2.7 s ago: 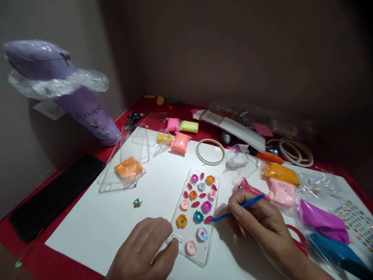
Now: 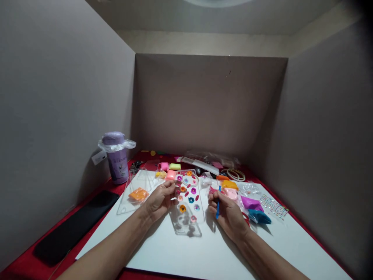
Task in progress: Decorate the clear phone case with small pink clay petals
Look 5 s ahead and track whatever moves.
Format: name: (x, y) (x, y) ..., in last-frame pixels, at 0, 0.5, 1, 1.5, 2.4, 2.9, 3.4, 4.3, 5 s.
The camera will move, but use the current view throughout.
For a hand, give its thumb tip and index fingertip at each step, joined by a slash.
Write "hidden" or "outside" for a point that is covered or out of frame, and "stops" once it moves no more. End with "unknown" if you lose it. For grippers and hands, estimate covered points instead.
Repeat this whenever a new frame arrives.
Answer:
clear phone case with clay flowers: (188, 198) (192, 205) (193, 208) (192, 209) (192, 206) (193, 208) (193, 207) (191, 205) (193, 204)
blue sculpting tool: (219, 201) (216, 204) (215, 206) (216, 204) (218, 206) stops
left hand: (180, 184)/(179, 185) (185, 189)/(187, 189) (187, 191)/(189, 192) (185, 191)/(187, 193) (184, 189)/(186, 189) (185, 191)/(187, 192) (186, 190)/(187, 191) (184, 189)/(185, 191) (183, 193)/(185, 190)
right hand: (216, 189)/(217, 197) (205, 196)/(205, 202) (203, 198)/(207, 207) (203, 202)/(205, 208) (207, 194)/(204, 201) (205, 198)/(209, 208) stops

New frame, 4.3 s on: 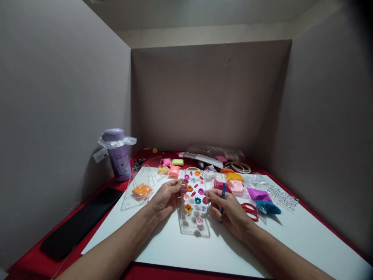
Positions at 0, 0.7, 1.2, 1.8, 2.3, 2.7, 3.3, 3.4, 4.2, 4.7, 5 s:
left hand: (187, 182)/(187, 184) (186, 187)/(188, 184) (188, 187)/(187, 186) (187, 187)/(187, 187) (188, 187)/(187, 188) (188, 187)/(187, 187) (188, 187)/(187, 186) (188, 187)/(187, 186) (189, 187)/(186, 187) (188, 188)/(187, 187) (187, 190)/(186, 189)

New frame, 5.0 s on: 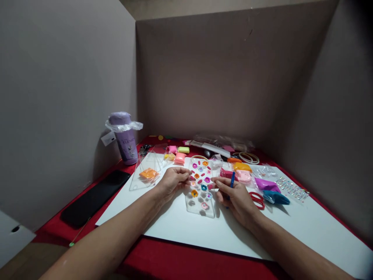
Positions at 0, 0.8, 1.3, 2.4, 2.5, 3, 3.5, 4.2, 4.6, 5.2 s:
clear phone case with clay flowers: (200, 184) (200, 194) stops
blue sculpting tool: (232, 185) (228, 184) (228, 184) (235, 181) (236, 180) (237, 178) (231, 182) (202, 181) (203, 190) (207, 175)
left hand: (193, 176)/(192, 174) (186, 182)/(190, 179) (191, 179)/(189, 184) (185, 180)/(188, 180) (185, 179)/(187, 180) (186, 163)/(181, 169) (189, 160)/(182, 172) (194, 172)/(192, 181) (197, 182)/(192, 194) (193, 168)/(195, 180)
right hand: (213, 180)/(212, 181) (213, 181)/(211, 183) (214, 181)/(211, 181) (220, 178)/(218, 176) (221, 176)/(220, 176) (225, 170)/(222, 176) (218, 176)/(216, 183) (196, 181)/(196, 191) (204, 195)/(199, 200) (202, 176)/(203, 181)

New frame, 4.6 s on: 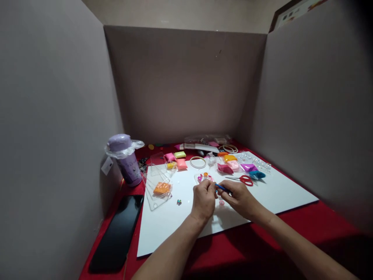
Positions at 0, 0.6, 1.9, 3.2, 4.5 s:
blue sculpting tool: (221, 188) (221, 176) (231, 175) (224, 180) (229, 182)
left hand: (215, 183)/(215, 194) (214, 174)/(214, 182) (204, 170)/(202, 177) (208, 174)/(208, 183) (199, 172)/(201, 175)
right hand: (223, 191)/(221, 197) (217, 177)/(219, 181) (229, 173)/(225, 172) (228, 180)/(222, 177) (249, 161)/(245, 163)

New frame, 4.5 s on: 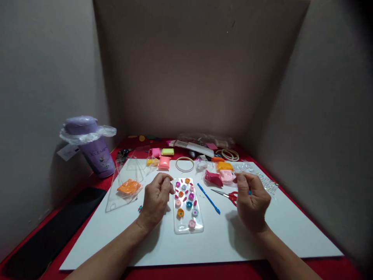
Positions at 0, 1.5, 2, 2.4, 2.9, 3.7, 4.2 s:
left hand: (169, 179)/(173, 182) (194, 208)/(178, 223) (190, 203)/(178, 216) (190, 200)/(176, 213) (188, 199)/(175, 211) (188, 199)/(175, 211) (174, 181)/(163, 197)
right hand: (240, 178)/(235, 178) (258, 191)/(255, 190) (273, 197)/(266, 194) (262, 199)/(251, 188) (260, 198)/(250, 192) (257, 193)/(248, 188) (187, 170)/(186, 164)

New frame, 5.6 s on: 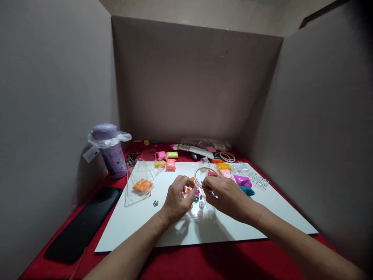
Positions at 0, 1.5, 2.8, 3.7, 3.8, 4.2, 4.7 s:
thin white tape roll: (206, 178) (205, 180) (252, 222) (254, 220) stops
red-handled scissors: (232, 190) (232, 190) (232, 190) (229, 190) (234, 196) (266, 235) (276, 262)
left hand: (195, 188)/(195, 189) (191, 188)/(192, 190) (226, 235)/(233, 237) (235, 231)/(242, 234) (234, 233)/(242, 234) (232, 231)/(241, 230) (231, 227)/(239, 232)
right hand: (212, 190)/(209, 195) (208, 189)/(205, 196) (247, 233)/(245, 247) (228, 195)/(227, 188) unknown

